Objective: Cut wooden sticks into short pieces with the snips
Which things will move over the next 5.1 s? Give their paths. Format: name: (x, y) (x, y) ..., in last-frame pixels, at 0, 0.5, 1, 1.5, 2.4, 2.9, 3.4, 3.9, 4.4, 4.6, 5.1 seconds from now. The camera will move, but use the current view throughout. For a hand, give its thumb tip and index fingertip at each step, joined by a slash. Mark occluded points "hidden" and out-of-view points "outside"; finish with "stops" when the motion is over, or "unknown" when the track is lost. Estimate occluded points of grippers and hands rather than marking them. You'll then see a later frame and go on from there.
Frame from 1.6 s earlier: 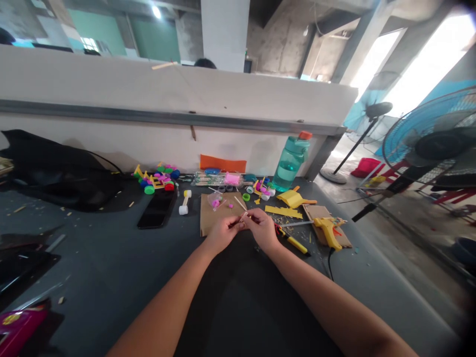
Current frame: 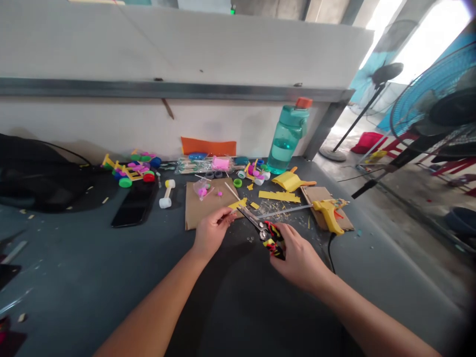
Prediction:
left hand: (235, 216)/(235, 214) (235, 216)/(234, 215) (236, 216)/(235, 216) (236, 217)/(235, 217) (237, 219)/(236, 219) (237, 218)/(237, 216) (235, 218)/(236, 221) (237, 218)/(238, 218) (236, 218)/(238, 225) stops

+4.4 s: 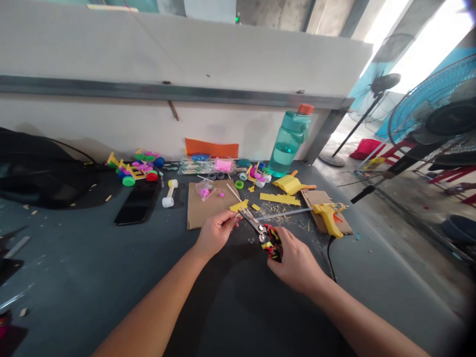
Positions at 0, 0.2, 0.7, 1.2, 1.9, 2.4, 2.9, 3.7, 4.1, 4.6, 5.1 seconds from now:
snips with black, red and yellow handles: (269, 242) (269, 242) (268, 242) (269, 242) (271, 238) (277, 227) (269, 229) stops
short wooden stick: (237, 216) (237, 216) (238, 218) (240, 220) (238, 214) (260, 228) (256, 233) (255, 236) stops
left hand: (238, 218)/(239, 225) (238, 219)/(239, 226) (240, 221)/(242, 226) (242, 223)/(242, 231) (238, 215)/(238, 223) (263, 232)/(264, 241) (260, 238)/(259, 243) (257, 241)/(255, 245) (256, 240)/(252, 247) (254, 240)/(249, 248) (256, 241)/(254, 248)
right hand: (275, 256)/(270, 232) (274, 257)/(270, 232) (274, 257)/(270, 231) (275, 258)/(271, 238) (276, 252)/(274, 228) (272, 235)/(267, 223) (261, 236)/(256, 234) (258, 237)/(257, 236) stops

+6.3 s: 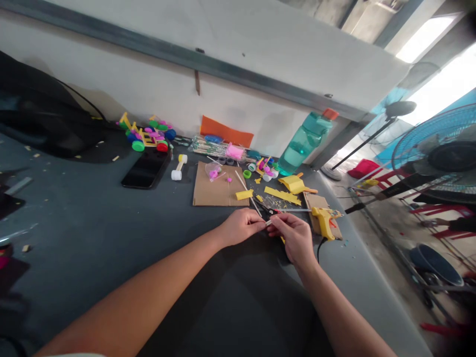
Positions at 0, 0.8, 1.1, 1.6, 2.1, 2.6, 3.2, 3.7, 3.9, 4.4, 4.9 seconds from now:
snips with black, red and yellow handles: (272, 214) (272, 214) (272, 214) (278, 226) (281, 219) (269, 224) stops
short wooden stick: (268, 223) (270, 223) (271, 224) (240, 194) (235, 189) (240, 192) stops
left hand: (266, 225)/(264, 233) (269, 224)/(277, 222) (275, 228)/(283, 227) (240, 194)/(244, 195) (234, 191)/(237, 188) (237, 195)/(243, 192) stops
right hand: (272, 218)/(271, 220) (273, 222)/(272, 223) (274, 224)/(272, 225) (269, 239)/(283, 216) (280, 235)/(286, 219) (267, 240)/(269, 224) (267, 241)/(267, 224) (267, 241)/(267, 227) (266, 241)/(268, 230) (265, 240)/(267, 226) (265, 242)/(267, 230)

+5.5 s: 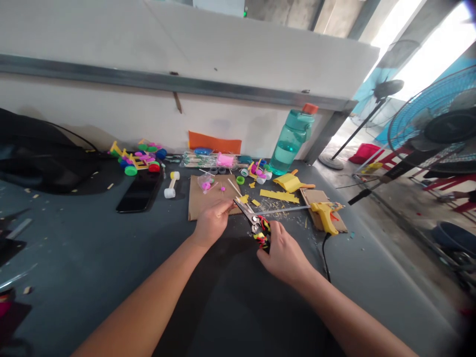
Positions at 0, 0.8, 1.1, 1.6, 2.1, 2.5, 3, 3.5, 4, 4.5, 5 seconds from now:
left hand: (232, 207)/(238, 205) (231, 209)/(241, 209) (231, 208)/(241, 209) (232, 208)/(241, 210) stops
right hand: (265, 247)/(267, 234) (265, 253)/(268, 242) (265, 248)/(268, 237) (265, 249)/(268, 239) (265, 252)/(268, 239) (264, 253)/(268, 241) (264, 252)/(268, 239) (263, 254)/(268, 240) (262, 255)/(266, 242) (260, 254)/(265, 241) (259, 257)/(264, 244)

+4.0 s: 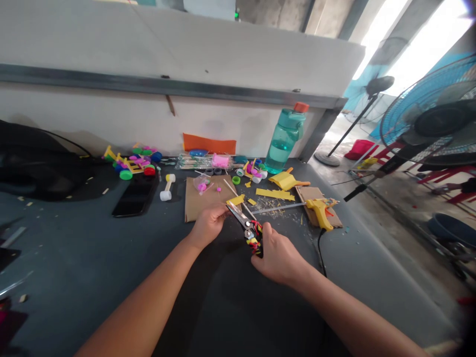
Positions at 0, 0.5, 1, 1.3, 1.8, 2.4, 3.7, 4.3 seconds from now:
snips with black, red and yellow handles: (253, 237) (251, 237) (252, 239) (252, 238) (258, 233) (257, 235) (287, 213) (287, 213)
short wooden stick: (227, 208) (227, 207) (228, 207) (228, 208) (234, 211) (231, 211) (262, 224) (261, 227)
left hand: (230, 211)/(236, 215) (230, 211)/(237, 212) (229, 212)/(236, 213) (231, 212)/(237, 213) (236, 211)/(238, 218) (235, 214)/(237, 219) (263, 231)/(259, 229) (265, 234)/(259, 232)
right hand: (258, 253)/(262, 240) (256, 252)/(261, 239) (255, 256)/(260, 242) (256, 255)/(261, 241) (260, 249)/(264, 238) (262, 252)/(267, 238) (265, 227)/(260, 225) (262, 227)/(259, 228)

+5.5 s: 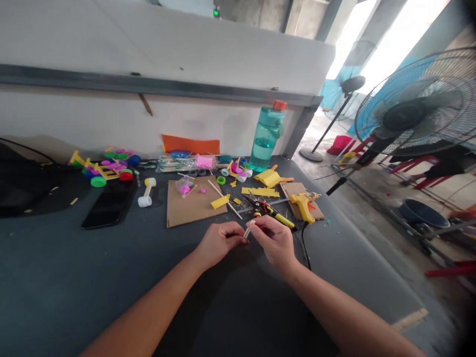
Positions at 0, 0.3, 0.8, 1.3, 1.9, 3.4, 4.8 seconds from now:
snips with black, red and yellow handles: (270, 211) (270, 211) (270, 211) (262, 217) (248, 224) (244, 228) (243, 219)
short wooden stick: (248, 231) (247, 229) (244, 225) (209, 200) (209, 202) (208, 205) (197, 198)
left hand: (246, 239)/(246, 243) (248, 242)/(248, 241) (244, 228)/(246, 237) (208, 205)/(210, 206) (206, 206)/(209, 201) (202, 209)/(211, 204) (201, 204)/(204, 207)
right hand: (251, 226)/(249, 227) (251, 223)/(249, 224) (249, 223)/(245, 223) (265, 233)/(275, 217) (255, 239)/(253, 217) (253, 243)/(249, 219) (246, 224)/(243, 205)

